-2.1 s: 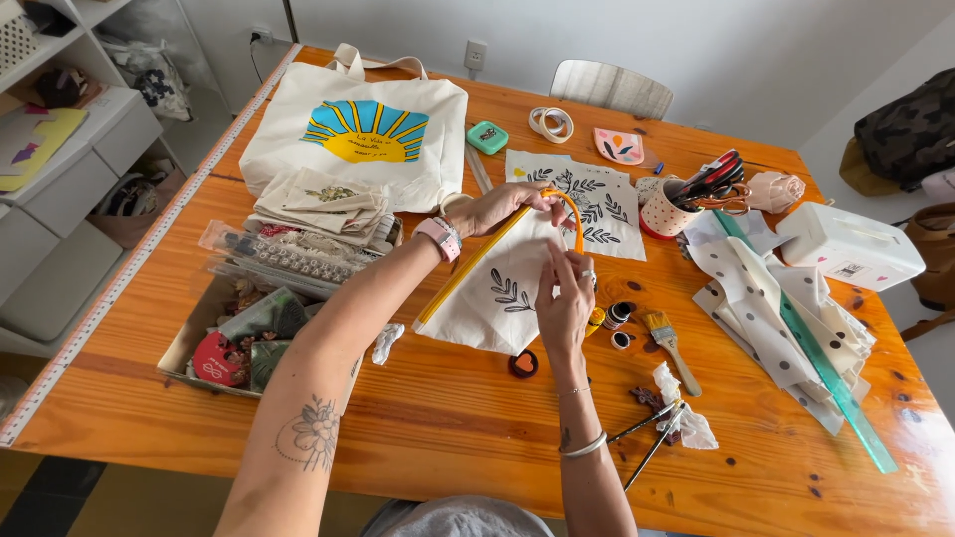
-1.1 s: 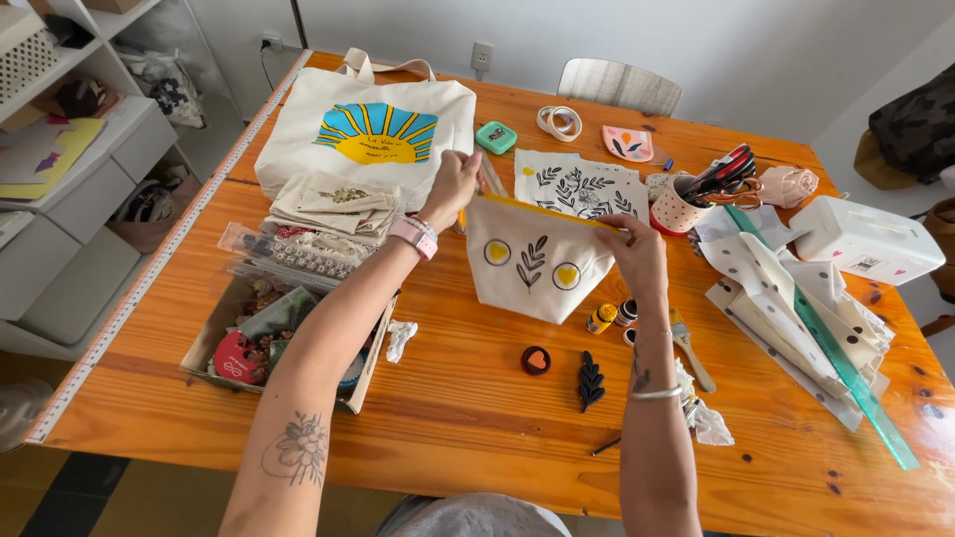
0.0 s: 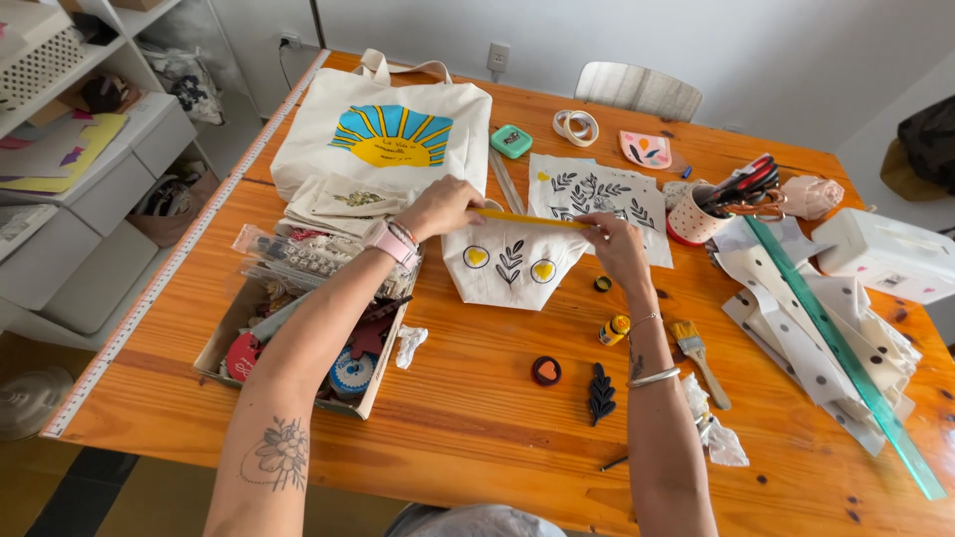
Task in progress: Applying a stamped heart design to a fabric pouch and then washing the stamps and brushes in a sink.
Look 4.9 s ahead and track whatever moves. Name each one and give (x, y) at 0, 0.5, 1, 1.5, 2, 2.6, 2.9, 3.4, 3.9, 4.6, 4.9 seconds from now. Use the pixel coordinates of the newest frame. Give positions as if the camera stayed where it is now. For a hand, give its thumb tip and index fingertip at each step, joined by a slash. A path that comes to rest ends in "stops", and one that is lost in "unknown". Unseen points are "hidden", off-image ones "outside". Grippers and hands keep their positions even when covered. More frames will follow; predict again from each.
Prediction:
canvas pouch with yellow zipper: (510, 260) (442, 92) (421, 98) (456, 88) (483, 91) (529, 256) (543, 260) stops
yellow paint bottle: (613, 331) (613, 331) (613, 331) (613, 331) (613, 331) (613, 331) (613, 331) (613, 331) (646, 320) (636, 342) (630, 349)
black bottle cap: (603, 283) (603, 283) (603, 283) (603, 283) (603, 283) (603, 283) (603, 283) (608, 285) (720, 300) (663, 337) (653, 342)
left hand: (486, 226)/(486, 217) (410, 43)/(410, 35) (379, 67)/(382, 58) (397, 54)/(397, 42) (430, 67)/(432, 39) (464, 236)/(474, 211) (523, 289)/(535, 260) (625, 356)/(609, 319) (657, 346)/(655, 329) (654, 380)/(631, 369) (638, 380)/(627, 375)
right hand: (585, 230)/(576, 217) (521, 67)/(512, 51) (479, 78)/(470, 59) (511, 61)/(512, 53) (566, 84)/(567, 64) (618, 259)/(618, 231) (695, 305)/(707, 278) (603, 298)/(596, 274) (728, 303)/(728, 306) (665, 341)/(654, 321) (651, 349)/(650, 329)

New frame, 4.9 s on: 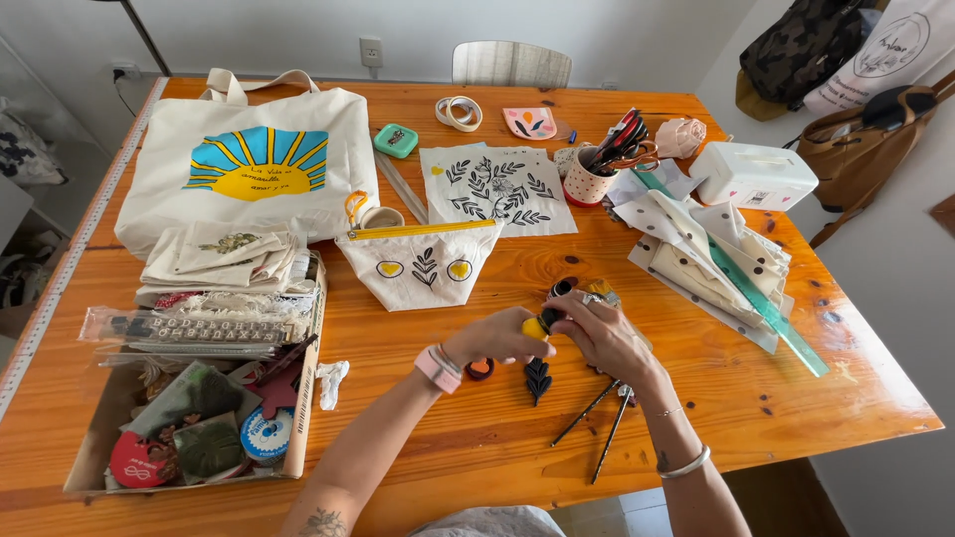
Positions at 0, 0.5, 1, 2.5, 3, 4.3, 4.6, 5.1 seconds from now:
yellow paint bottle: (534, 328) (533, 320) (528, 344) (519, 292) stops
black bottle cap: (551, 318) (548, 311) (542, 339) (522, 282) stops
black paint bottle: (561, 289) (561, 289) (561, 289) (560, 291) (571, 296) (547, 322) (558, 316) (571, 306)
white bottle cap: hidden hidden hidden (605, 276) (594, 275) (560, 320) (569, 313) (569, 312)
left hand: (549, 356)/(538, 354) (542, 333)/(533, 335) (540, 381)/(528, 374) (574, 305)/(556, 256) (589, 315)/(569, 277) (559, 360)/(540, 346) (569, 336)/(551, 328) (583, 318)/(576, 320)
right hand: (552, 324)/(548, 304) (551, 323)/(545, 299) (538, 352)/(538, 333) (597, 275)/(604, 265) (591, 268)/(602, 270) (562, 324)/(550, 304) (566, 310)/(575, 305) (579, 284)/(601, 319)

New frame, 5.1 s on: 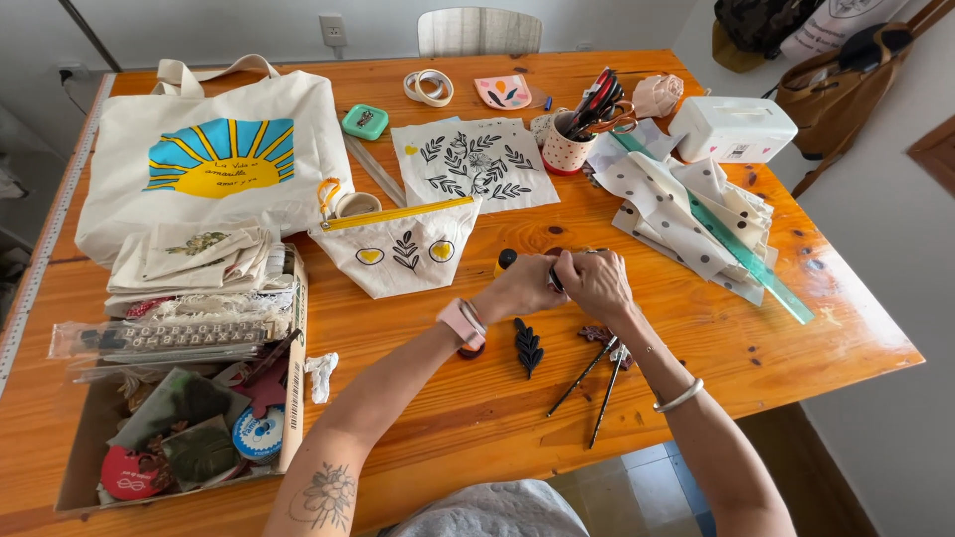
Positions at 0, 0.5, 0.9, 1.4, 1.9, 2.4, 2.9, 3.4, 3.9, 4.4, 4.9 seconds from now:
thin paintbrush with dark tip: (582, 377) (582, 377) (582, 377) (582, 377) (587, 329) (470, 309) (468, 308) (388, 329) outside hidden hidden
thin paintbrush with yellow tip: (606, 398) (606, 398) (606, 398) (615, 388) (621, 363) (483, 312) (468, 306) (376, 349) outside hidden hidden
round heart stamp: (472, 348) (472, 348) (472, 348) (472, 348) (472, 348) (469, 349) (466, 351) (396, 376) outside hidden hidden
black leaf stamp: (527, 346) (527, 346) (527, 346) (527, 346) (527, 346) (527, 346) (519, 349) (457, 338) outside hidden hidden
left hand: (566, 289)/(559, 292) (574, 306)/(555, 300) (573, 288)/(554, 277) (588, 315)/(566, 307) (577, 347)/(573, 347) (479, 346)/(477, 341) (480, 369)/(452, 336) (417, 380)/(384, 367) outside unknown
right hand: (559, 255)/(585, 288) (557, 275)/(581, 285) (596, 317)/(620, 328) (611, 379)/(619, 387) (611, 365)/(611, 371) (522, 347)/(541, 335) (509, 360)/(539, 330) (455, 360)/(486, 314) outside unknown

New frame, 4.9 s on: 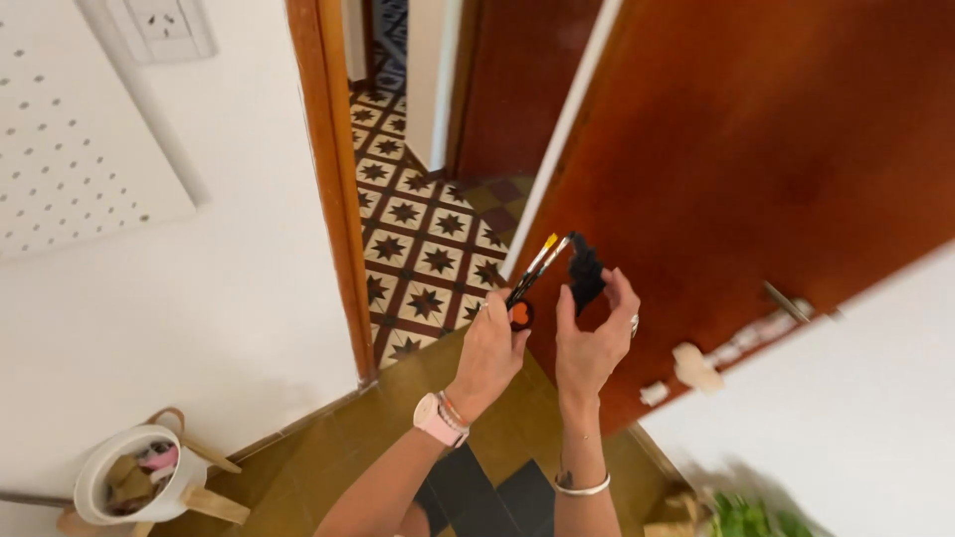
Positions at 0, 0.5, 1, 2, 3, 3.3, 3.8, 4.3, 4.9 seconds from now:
thin paintbrush with dark tip: (539, 270) (520, 39) outside (739, 20) outside outside outside outside outside
thin paintbrush with yellow tip: (531, 267) (516, 42) outside (738, 18) outside outside outside outside outside
round heart stamp: (519, 315) (511, 61) outside (721, 33) outside outside outside outside outside
black leaf stamp: (585, 273) (543, 35) outside (737, 7) outside outside outside outside outside
left hand: (528, 334)/(513, 301) (515, 72)/(508, 56) outside (716, 38)/(727, 25) outside outside outside outside outside
right hand: (568, 286)/(619, 268) (534, 38)/(556, 21) outside (731, 16)/(741, 10) outside outside outside outside outside

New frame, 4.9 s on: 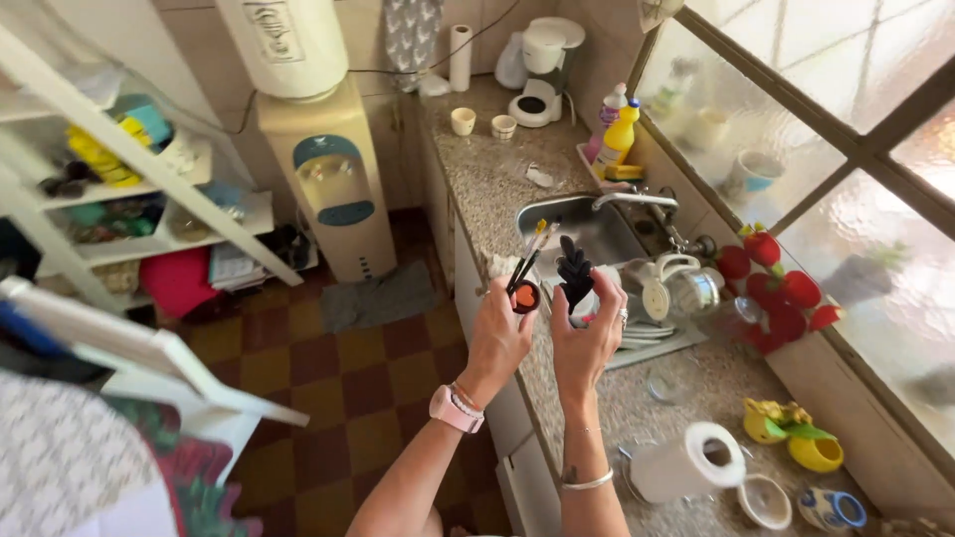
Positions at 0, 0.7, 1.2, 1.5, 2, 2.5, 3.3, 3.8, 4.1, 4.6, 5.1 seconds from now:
thin paintbrush with dark tip: (531, 260) (542, 124) (587, 149) (604, 173) (607, 181) (605, 186) (580, 206) (570, 210) stops
thin paintbrush with yellow tip: (524, 257) (538, 123) (585, 147) (604, 171) (605, 179) (604, 184) (579, 204) (570, 207) (566, 206) (576, 208) (574, 203)
round heart stamp: (525, 297) (529, 145) (571, 164) (588, 187) (592, 196) (587, 201) (563, 251) (560, 254) (561, 251) (566, 251) (566, 239)
black leaf stamp: (575, 273) (540, 163) (525, 161) stops
left hand: (540, 313)/(518, 297) (528, 159)/(531, 130) (569, 175)/(578, 155) (583, 196)/(592, 178) (586, 206)/(594, 189) (583, 212)/(586, 195) (556, 219)/(559, 209) (552, 209)/(549, 213) (549, 210)/(546, 214) (562, 213)/(560, 219) (564, 213)/(562, 215)
right hand: (557, 290)/(591, 273) (531, 178)/(552, 169) (557, 191)/(567, 187) (575, 226)/(577, 224) (681, 243)/(683, 255) (630, 221)/(651, 220) (567, 244)/(572, 248) (566, 249)/(570, 252) (563, 247)/(570, 250) (576, 246)/(575, 248) (563, 232)/(577, 237)

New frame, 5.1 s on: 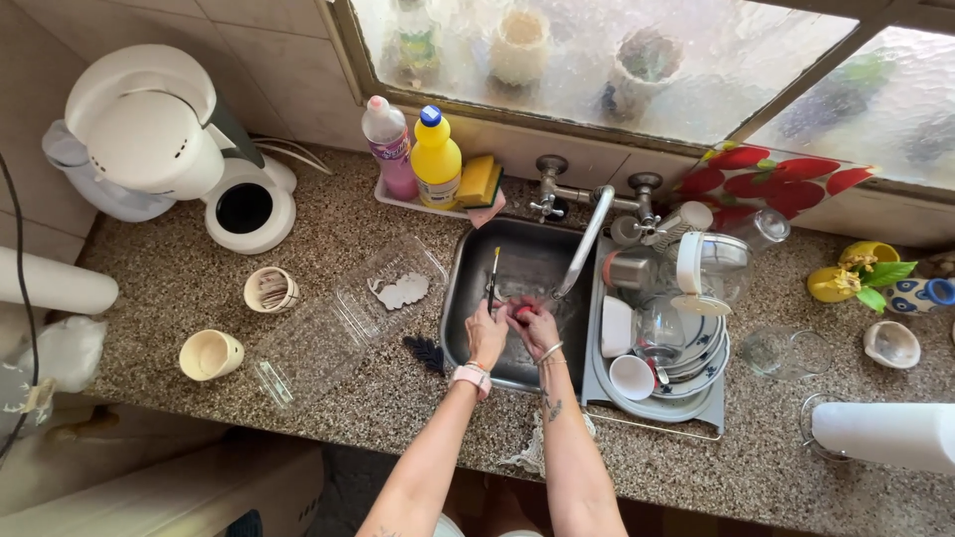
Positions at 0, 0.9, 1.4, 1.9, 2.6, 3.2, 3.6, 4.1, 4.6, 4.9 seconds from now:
thin paintbrush with dark tip: (492, 283) (507, 296) (500, 289) (502, 284) (518, 276) (523, 270) stops
thin paintbrush with yellow tip: (492, 279) (505, 292) (499, 285) (502, 279) (518, 271) (523, 266) stops
round heart stamp: (522, 312) (521, 315) (515, 319) (517, 311) (538, 304) stops
left hand: (503, 305)/(499, 306) (521, 314)/(517, 317) (518, 317)/(510, 316) (521, 312)/(512, 308) (531, 297)/(528, 294) (544, 293)/(545, 296) (544, 289)/(546, 289) (542, 299)/(546, 288) (550, 301)/(551, 288) (537, 287)/(545, 295)
right hand: (514, 313)/(522, 293) (538, 295)/(525, 307) (642, 232)/(646, 213) (648, 219)/(666, 216) (580, 277)/(585, 270) (559, 293)/(554, 300) (562, 292)/(553, 298) (561, 286)/(549, 292) stops

